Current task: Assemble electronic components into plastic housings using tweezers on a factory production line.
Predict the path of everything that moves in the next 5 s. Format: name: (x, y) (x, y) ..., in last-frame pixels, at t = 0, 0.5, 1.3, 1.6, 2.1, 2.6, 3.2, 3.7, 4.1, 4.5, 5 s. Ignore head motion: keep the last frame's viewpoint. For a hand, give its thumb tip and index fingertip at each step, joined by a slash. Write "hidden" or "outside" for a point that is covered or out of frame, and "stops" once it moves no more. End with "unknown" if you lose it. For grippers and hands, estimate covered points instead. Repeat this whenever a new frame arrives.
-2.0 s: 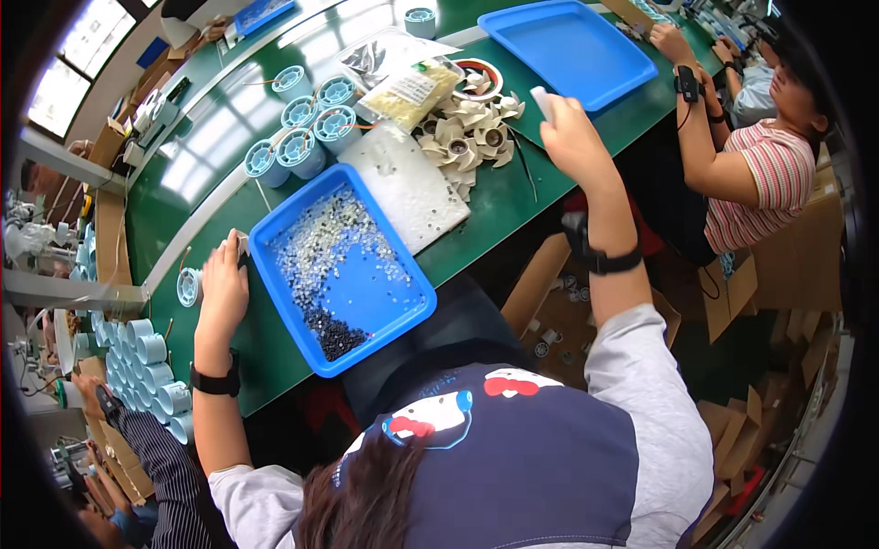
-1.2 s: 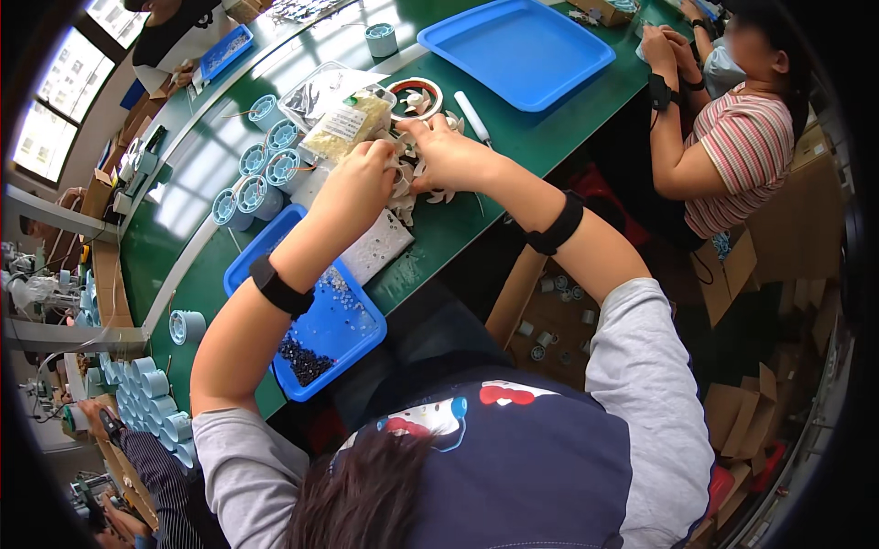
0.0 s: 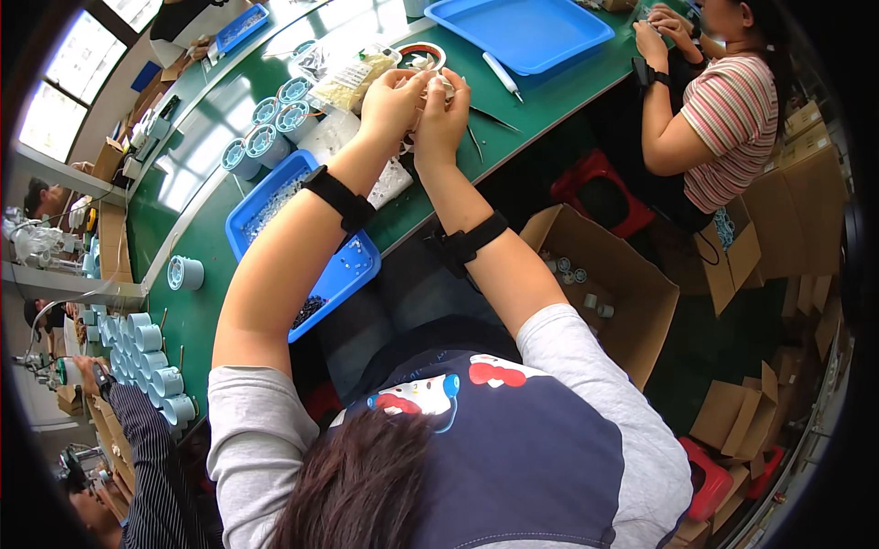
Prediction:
large bunch of white fan impellers: (427, 93) (420, 64) (276, 52) (137, 199) (119, 306) (119, 388) (104, 417) (105, 432) hidden hidden hidden
small bunch of white fan impellers: hidden hidden hidden hidden hidden hidden hidden hidden hidden (443, 96) (423, 96)
left hand: (428, 73)/(423, 76) (429, 45)/(417, 44) (245, 55)/(254, 38) (116, 230)/(127, 198) (96, 326)/(104, 307) (95, 420)/(96, 402) (93, 441)/(83, 412) (101, 451)/(97, 433) (59, 408)/(62, 395) unknown
right hand: (435, 82)/(439, 73) (445, 46)/(446, 37) (269, 28)/(255, 24) (111, 232)/(102, 206) (86, 360)/(72, 324) (111, 431)/(92, 412) (69, 424)/(56, 402) (136, 174)/(150, 161) (395, 85)/(428, 70) (458, 94)/(472, 85) (418, 116)/(432, 87)

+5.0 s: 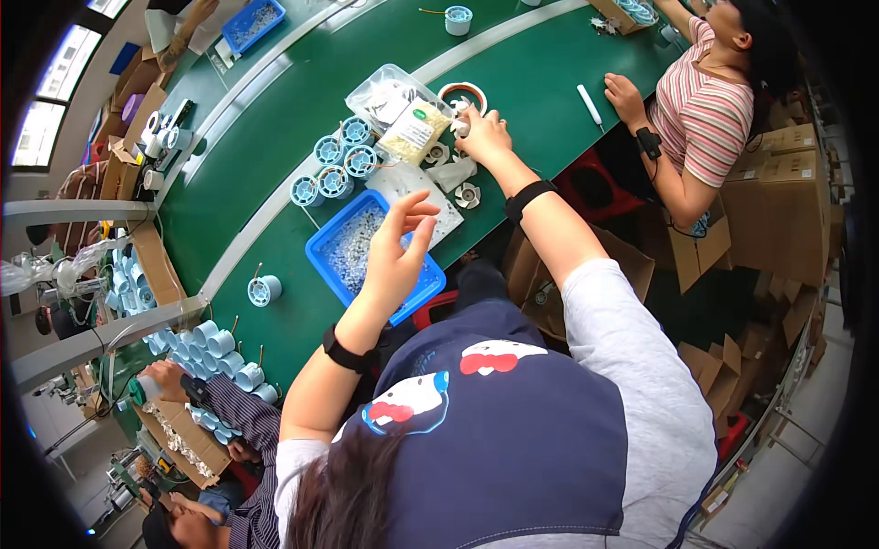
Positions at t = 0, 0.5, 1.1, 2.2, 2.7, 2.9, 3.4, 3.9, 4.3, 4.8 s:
white pen-shaped tool: (589, 106) (589, 106) (625, 102) (314, 232) (312, 242) stops
small bunch of white fan impellers: (463, 124) (439, 196) (397, 247) (295, 325) (303, 301) (309, 300) (329, 278) (392, 218) (372, 242) (301, 296)
white fan impeller: (467, 195) (467, 195) (467, 195) (467, 195) (467, 195) (467, 195) (467, 195) (472, 194) (475, 194) (325, 271)
pair of white fan impellers: (439, 152) (439, 152) (439, 152) (439, 152) (439, 152) (447, 154) (453, 147) (395, 220) hidden hidden
left hand: (431, 225)/(425, 194) (419, 178)/(442, 170) (375, 230)/(395, 221) (274, 326)/(282, 313) (276, 299)/(295, 285) (280, 298)/(300, 283) (296, 271)/(323, 259) (370, 205)/(390, 196) (342, 231)/(356, 220) (276, 295)/(279, 274)
right hand: (459, 144)/(470, 115) (472, 152)/(478, 128) (631, 106)/(635, 104) (328, 222)/(327, 221) (468, 150)/(472, 139) (457, 153)/(458, 134) (451, 151)/(460, 130) (406, 212)/(401, 184) (480, 202)/(479, 181) (329, 287)/(300, 260)

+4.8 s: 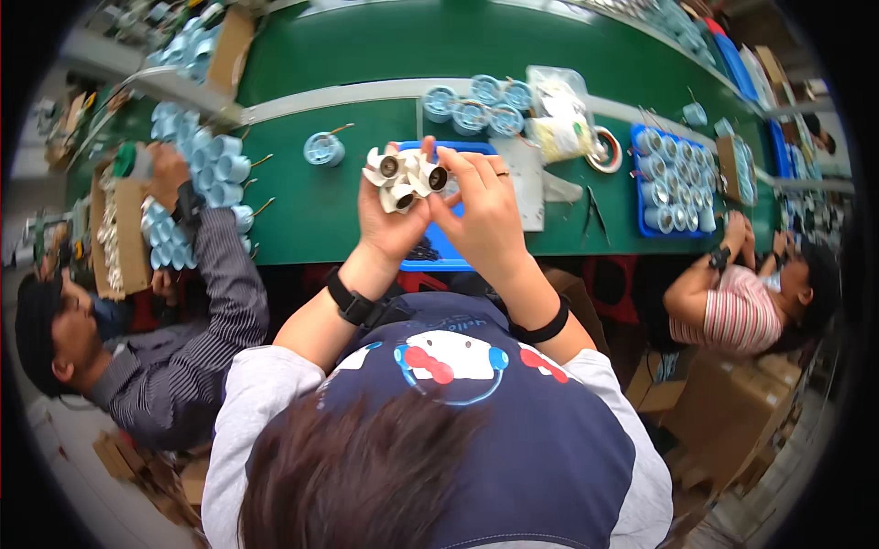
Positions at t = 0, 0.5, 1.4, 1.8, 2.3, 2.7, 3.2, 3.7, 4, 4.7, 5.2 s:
small bunch of white fan impellers: (396, 180) (151, 232) (97, 182) hidden hidden hidden hidden hidden hidden hidden hidden
light blue wired housing: (324, 150) (324, 150) (324, 150) (324, 150) (324, 150) (324, 150) (324, 150) (324, 150) (324, 150) (324, 150) (299, 152)
black tweezers: (588, 220) (588, 220) (588, 220) (588, 220) (588, 220) (588, 220) (588, 220) (588, 220) (588, 220) (588, 220) (613, 214)
red plastic stool: (438, 299) (438, 299) (438, 299) (438, 299) (438, 299) (438, 299) (418, 312) hidden hidden hidden hidden
left hand: (372, 160)/(394, 145) (130, 241)/(131, 222) (82, 182)/(90, 172) (74, 163)/(149, 74) (380, 332)/(378, 316) (368, 316)/(361, 303) (369, 315)/(365, 308) (416, 308)/(414, 306) (400, 259)/(399, 253) (327, 166)/(308, 124) (311, 154)/(284, 128)
right hand: (439, 193)/(446, 150) (439, 174)/(435, 149) (423, 228)/(425, 214) (402, 300)/(407, 300) (424, 283)/(426, 279) (426, 321)/(427, 316) (415, 299)/(417, 295) (418, 341)/(418, 337) (420, 283)/(419, 279) (572, 231)/(576, 228) (622, 206)/(616, 208)

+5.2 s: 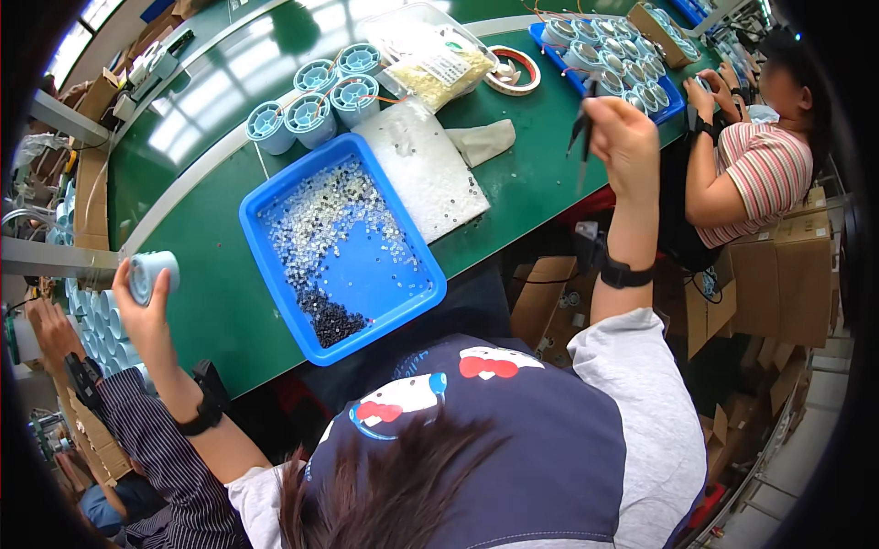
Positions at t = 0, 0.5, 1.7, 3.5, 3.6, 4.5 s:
light blue wired housing: (152, 276) (284, 351) (313, 352) (292, 341) (289, 344) (308, 373)
black tweezers: (585, 137) (458, 144) (402, 331) (403, 286) (410, 282) (322, 389)
black tweezers: (575, 130) (474, 194) hidden (406, 323) (416, 320) hidden
left hand: (162, 273)/(131, 256) (337, 372)/(245, 307) (363, 365)/(273, 316) (331, 343)/(275, 309) (331, 347)/(261, 312) (340, 361)/(254, 345)
right hand: (580, 110)/(574, 121) (501, 142)/(485, 149) (467, 399)/(444, 331) (428, 275)/(400, 267) (447, 258)/(409, 259) (358, 436)/(338, 383)

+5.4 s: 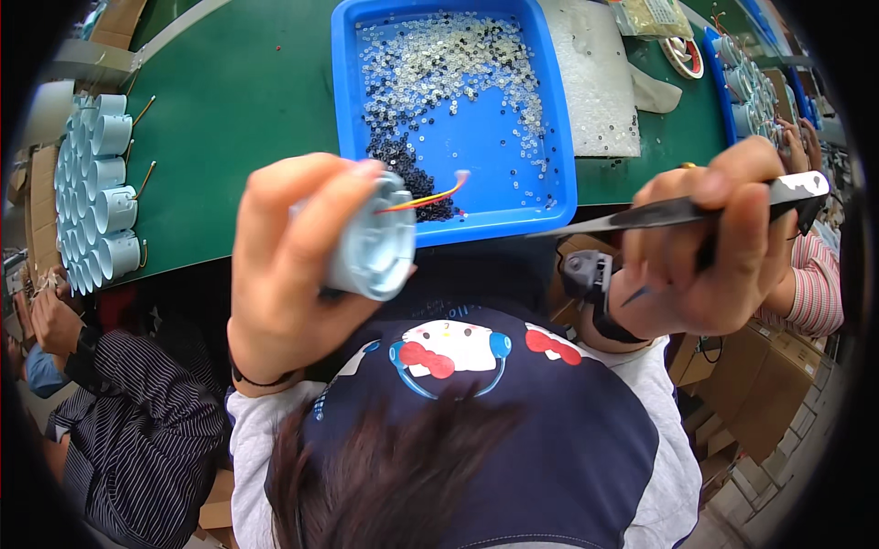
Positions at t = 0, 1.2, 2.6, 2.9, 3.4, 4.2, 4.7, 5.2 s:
light blue wired housing: (360, 233) (356, 269) (387, 281) (393, 278) (400, 277) (360, 244) (294, 210) (266, 204)
black tweezers: (673, 211) (531, 335) (590, 369) (563, 371) (581, 376) (724, 251) (663, 209) (741, 223)
black tweezers: (673, 272) (548, 380) hidden hidden hidden (768, 221) hidden hidden
left hand: (394, 254)/(363, 170) (443, 279)/(282, 232) (440, 306)/(336, 201) (427, 279)/(346, 197) (434, 307)/(413, 203) (426, 335)/(297, 153) (356, 292)/(235, 139) (302, 264)/(221, 147)
right hand: (767, 206)/(704, 181) (583, 472)/(584, 329) (654, 492)/(655, 383) (585, 486)/(607, 362) (544, 377)/(573, 328) (784, 219)/(757, 198) (693, 200)/(673, 171) (755, 203)/(741, 204)

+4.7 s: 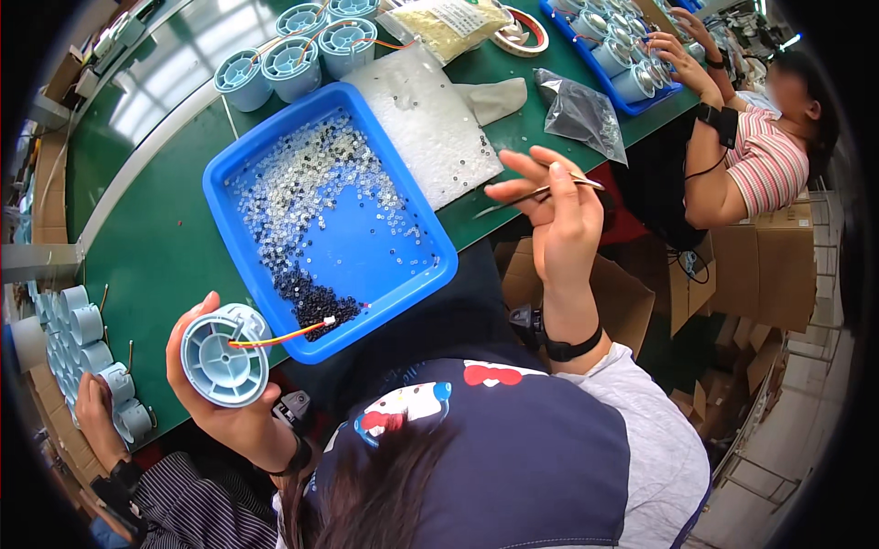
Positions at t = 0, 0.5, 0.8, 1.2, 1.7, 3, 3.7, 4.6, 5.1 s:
light blue wired housing: (225, 357) (213, 354) (215, 356) (211, 366) (163, 351) (93, 248) (93, 248) (93, 248) hidden
light blue wired housing: (243, 80) (243, 80) (243, 80) (243, 80) (243, 80) hidden (235, 95) (157, 105) hidden
black tweezers: (541, 194) (647, 147) (627, 147) (618, 54) (644, 174) hidden hidden hidden hidden
clear bag of black parts: (582, 115) (582, 115) (581, 116) outside hidden hidden hidden hidden hidden
left hand: (284, 397)/(173, 317) (251, 388)/(169, 322) (248, 391)/(171, 327) (248, 401)/(171, 336) (158, 367)/(131, 334) (255, 87)/(235, 51) (241, 102)/(225, 79) (141, 122)/(151, 100) unknown
right hand: (565, 168)/(536, 152) (651, 121)/(638, 130) (609, 136)/(611, 147) outside (626, 105)/(599, 109) (532, 285)/(531, 278) (580, 380)/(572, 382) (645, 405)/(639, 413) (577, 340)/(589, 327)

